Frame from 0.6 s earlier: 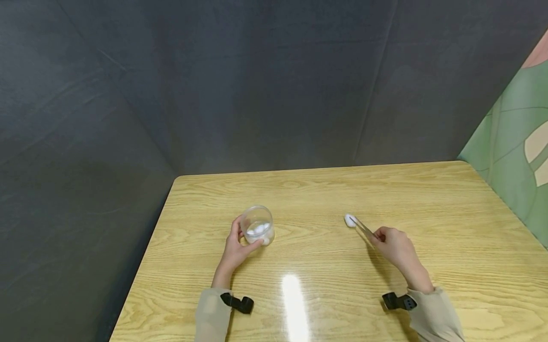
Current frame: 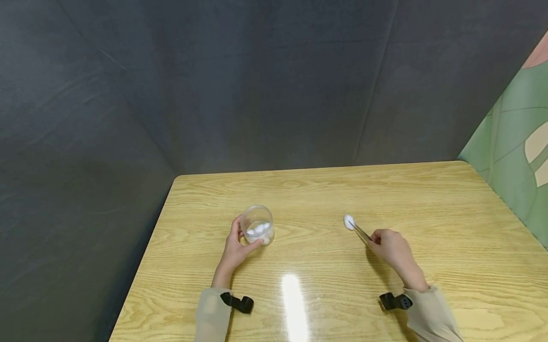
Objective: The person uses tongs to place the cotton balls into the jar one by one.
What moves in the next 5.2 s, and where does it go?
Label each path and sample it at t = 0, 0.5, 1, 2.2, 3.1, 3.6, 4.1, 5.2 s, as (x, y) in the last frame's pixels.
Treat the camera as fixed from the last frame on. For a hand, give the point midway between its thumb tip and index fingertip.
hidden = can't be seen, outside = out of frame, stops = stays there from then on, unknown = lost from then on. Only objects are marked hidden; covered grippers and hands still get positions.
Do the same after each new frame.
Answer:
metal tweezers: (362, 234) (363, 231) (362, 226) (350, 221) (338, 219) (334, 218) (327, 219) (310, 218)
white cotton ball: (348, 222) (349, 220) (347, 215) (335, 209) (323, 206) (319, 207) (313, 207) (294, 208)
right hand: (376, 246) (377, 243) (376, 239) (365, 234) (354, 231) (349, 231) (343, 230) (326, 231)

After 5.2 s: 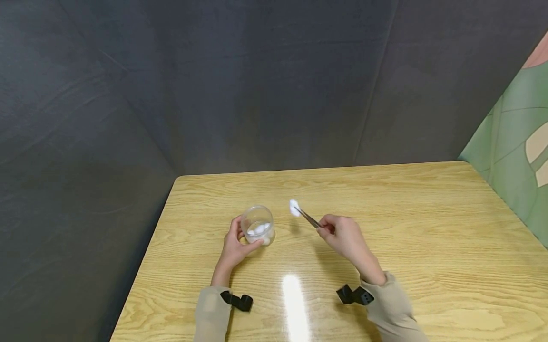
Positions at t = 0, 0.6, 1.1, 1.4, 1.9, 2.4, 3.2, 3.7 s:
metal tweezers: (310, 219) (293, 221) (282, 223) (278, 224) (277, 222) (300, 215) (335, 213) (342, 216)
white cotton ball: (295, 208) (278, 211) (267, 214) (262, 215) (264, 222) stops
right hand: (326, 231) (310, 233) (299, 233) (295, 234) (294, 234) (315, 229) (348, 226) (357, 229)

